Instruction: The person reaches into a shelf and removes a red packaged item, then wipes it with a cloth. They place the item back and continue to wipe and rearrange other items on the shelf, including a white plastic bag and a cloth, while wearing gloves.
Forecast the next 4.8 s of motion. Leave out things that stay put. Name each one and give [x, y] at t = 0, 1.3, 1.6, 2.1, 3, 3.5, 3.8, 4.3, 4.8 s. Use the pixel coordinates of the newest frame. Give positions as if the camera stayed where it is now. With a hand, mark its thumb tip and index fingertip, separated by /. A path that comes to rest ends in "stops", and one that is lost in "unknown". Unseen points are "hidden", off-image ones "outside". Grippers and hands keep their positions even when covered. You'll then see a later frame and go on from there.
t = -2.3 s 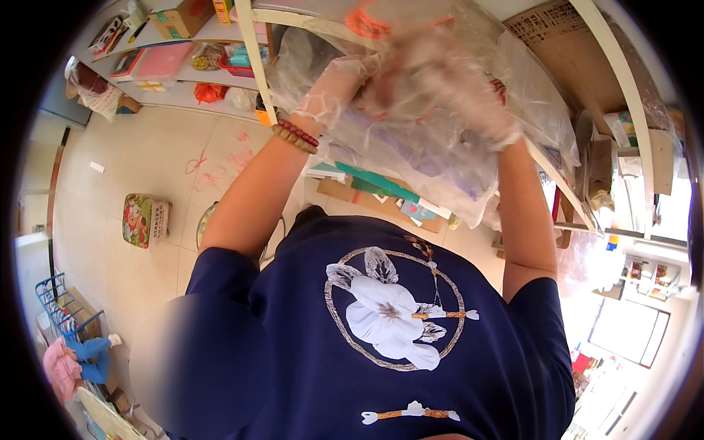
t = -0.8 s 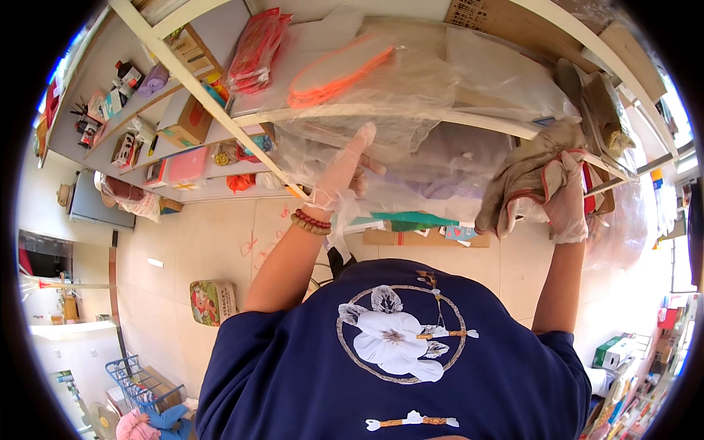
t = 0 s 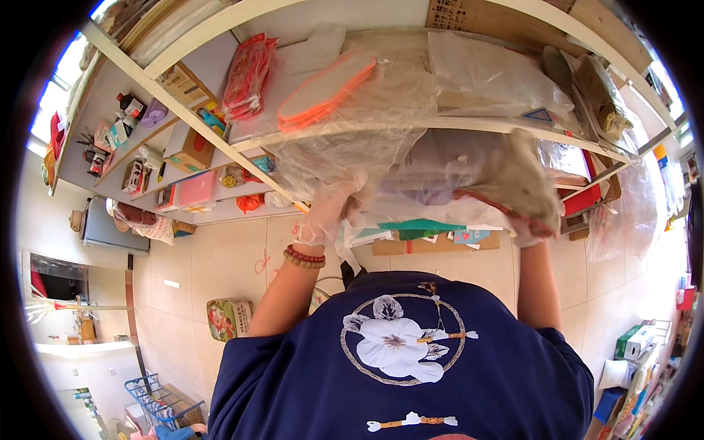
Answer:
grey cleaning cloth with red trim: [517, 187] [416, 158] [413, 179] [445, 175] [462, 175] [416, 143] [417, 151] [414, 144] [413, 149]
clear plastic bag of orange-edged insoles: [347, 115] [328, 131] [326, 126] [344, 127] [351, 119] [339, 126] [335, 131] stops
left hand: [361, 173]/[365, 188] [258, 183]/[273, 185] [224, 156]/[250, 150] [274, 107]/[279, 100] [398, 155]/[410, 147] [373, 195]/[379, 200] [346, 198]/[347, 204] [365, 197]/[374, 215] [362, 193]/[371, 212]
right hand: [529, 186]/[511, 162] [418, 133]/[410, 129] [430, 127]/[420, 125] [463, 135]/[448, 143] [474, 158]/[449, 151] [412, 112]/[405, 100] [414, 108]/[407, 101] [419, 101]/[409, 97] [411, 106]/[403, 95]

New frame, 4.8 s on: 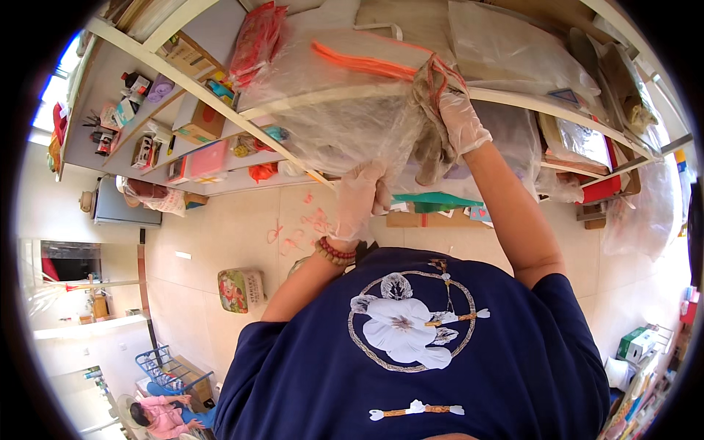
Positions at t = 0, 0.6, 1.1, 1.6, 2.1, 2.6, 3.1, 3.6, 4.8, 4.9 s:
grey cleaning cloth with red trim: [433, 119] [435, 116] [436, 117] [445, 135] [410, 132] [442, 132] [421, 147] [460, 146] [525, 185] [521, 184]
clear plastic bag of orange-edged insoles: [347, 97] [347, 97] [350, 97] [355, 97] [355, 95] [349, 100] [350, 101] [354, 100] [361, 95] [361, 95]
left hand: [378, 161]/[387, 182] [344, 151]/[351, 164] [347, 136]/[351, 132] [392, 156]/[401, 161] [386, 169]/[391, 190] [383, 176]/[389, 193] [392, 186]/[393, 201] [394, 187]/[394, 207] [530, 175]/[527, 163] [522, 168]/[519, 156]
right hand: [432, 74]/[424, 63] [433, 76]/[425, 67] [438, 76]/[427, 69] [438, 114]/[425, 120] [398, 127]/[396, 107] [439, 104]/[419, 103] [428, 102]/[420, 101] [495, 114]/[460, 109] [516, 162]/[499, 146] [514, 157]/[497, 144]

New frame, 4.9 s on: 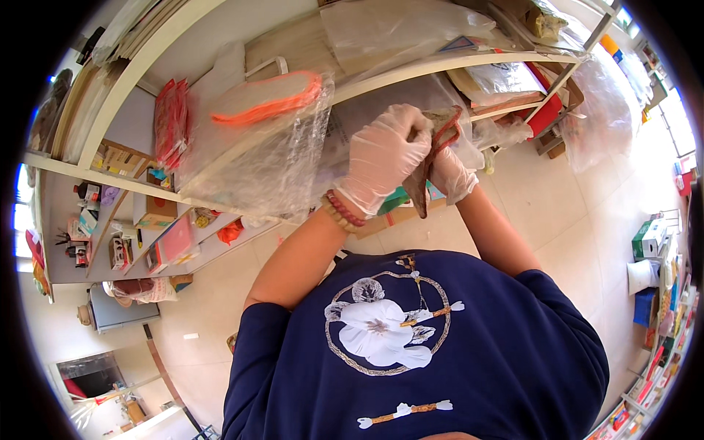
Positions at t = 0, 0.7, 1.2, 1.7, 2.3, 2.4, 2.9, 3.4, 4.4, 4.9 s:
grey cleaning cloth with red trim: [436, 148] [385, 152] [408, 125] [455, 116] [415, 136] [406, 140] [393, 148] [414, 154] [346, 187] [344, 190]
clear plastic bag of orange-edged insoles: [262, 132] [262, 132] [262, 132] [262, 132] [262, 132] [262, 132] [262, 132] [262, 132] [244, 154] [245, 153]
left hand: [425, 134]/[416, 125] [345, 99]/[342, 104] [295, 72]/[295, 72] [386, 153]/[375, 134] [340, 139]/[383, 138] [330, 136]/[379, 127] [341, 134]/[369, 120] [349, 161]/[341, 147] [316, 203]/[320, 209] [292, 194]/[307, 189]
right hand: [419, 127]/[401, 123] [415, 121]/[380, 130] [480, 104]/[431, 100] [498, 83]/[441, 74] [430, 129]/[414, 106] [422, 137]/[408, 112] [422, 120]/[384, 128] [425, 128]/[391, 132] [330, 190]/[323, 196] [332, 194]/[328, 193]

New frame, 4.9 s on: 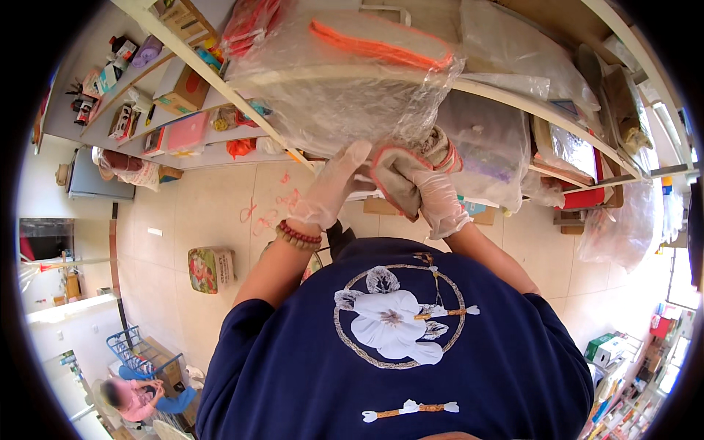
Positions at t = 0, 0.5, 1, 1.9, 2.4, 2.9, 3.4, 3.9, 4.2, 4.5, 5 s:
grey cleaning cloth with red trim: [411, 170] [421, 176] [428, 165] [433, 108] [452, 116] [448, 108] [457, 135] [438, 135] [402, 112] [411, 103] [420, 132]
clear plastic bag of orange-edged insoles: [357, 79] [361, 81] [362, 74] [344, 82] [351, 81] [342, 81] [368, 79] [356, 77] [349, 77] [341, 80] [348, 81]
left hand: [371, 148]/[380, 149] [371, 126]/[375, 135] [392, 159]/[393, 172] [311, 186]/[311, 206] [301, 174]/[309, 182] [394, 113]/[405, 119] [382, 115]/[385, 125] [388, 121]/[405, 148] [390, 151]/[388, 174] [374, 165]/[368, 189] [324, 174]/[320, 197]
right hand: [399, 168]/[393, 164] [404, 166]/[398, 170] [420, 168]/[406, 149] [437, 91]/[433, 87] [461, 98]/[454, 92] [446, 88]/[438, 89] [457, 127]/[450, 122] [443, 131]/[425, 129] [394, 101]/[390, 104] [411, 86]/[408, 82] [418, 125]/[403, 114]

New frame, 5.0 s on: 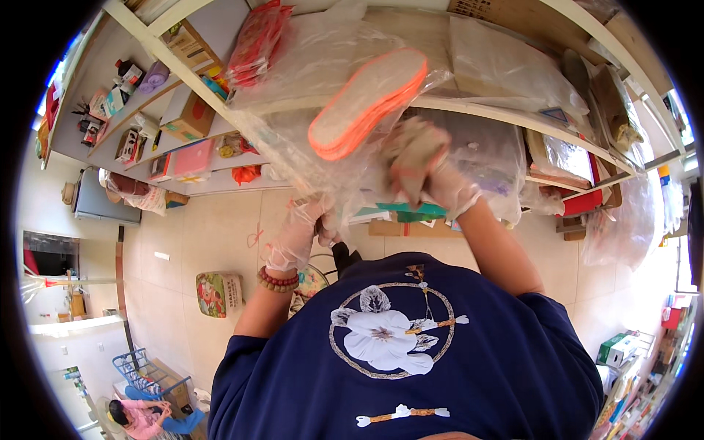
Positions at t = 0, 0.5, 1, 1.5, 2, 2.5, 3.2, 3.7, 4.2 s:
grey cleaning cloth with red trim: [416, 154] [416, 122] [407, 140] [380, 139] [371, 138] [418, 127] [343, 149] [418, 134] [419, 149]
clear plastic bag of orange-edged insoles: [347, 110] [340, 112] [333, 88] [336, 85] [338, 84] [331, 87] [337, 86] [339, 89] [338, 95]
left hand: [329, 199]/[326, 220] [313, 216]/[310, 227] [273, 159]/[274, 142] [302, 123]/[333, 123] [304, 113]/[321, 110] [302, 127]/[317, 129] [306, 126]/[315, 125] [313, 131]/[320, 130] [337, 125]/[356, 118]
right hand: [413, 148]/[398, 138] [422, 101]/[419, 98] [434, 115]/[405, 117] [384, 113]/[372, 113] [371, 119]/[362, 118] [426, 110]/[421, 105] [354, 135]/[348, 134] [428, 115]/[426, 113] [431, 130]/[429, 121]

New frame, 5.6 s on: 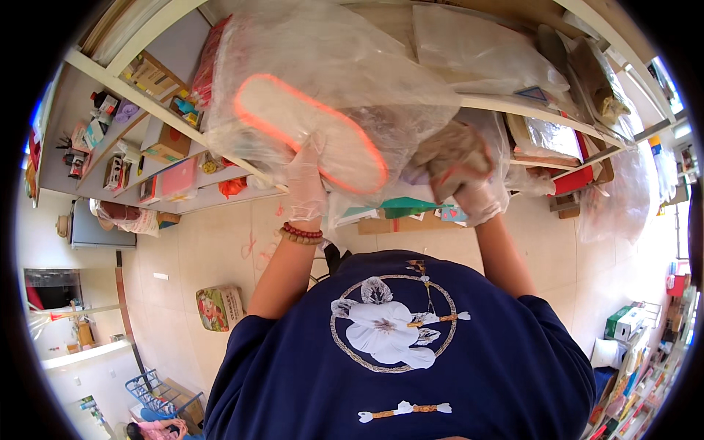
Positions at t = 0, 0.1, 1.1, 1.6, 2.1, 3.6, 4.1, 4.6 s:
grey cleaning cloth with red trim: [453, 159] [439, 178] [482, 138] [447, 153] [488, 148] [425, 188] [347, 192] [344, 169]
clear plastic bag of orange-edged insoles: [328, 108] [337, 108] [363, 118] [355, 119] [323, 114] [328, 98] [321, 102] [329, 106]
left hand: [318, 135]/[309, 127] [330, 137]/[323, 129] [317, 132]/[315, 94] [309, 128]/[315, 110] [273, 114]/[281, 106] [367, 149]/[372, 177] [282, 129]/[299, 152] [338, 145]/[337, 147]
right hand: [456, 150]/[447, 133] [430, 158]/[427, 141] [481, 118]/[456, 103] [441, 151]/[432, 131] [500, 132]/[489, 124] [420, 173]/[406, 173] [325, 202]/[316, 189] [339, 146]/[331, 141]

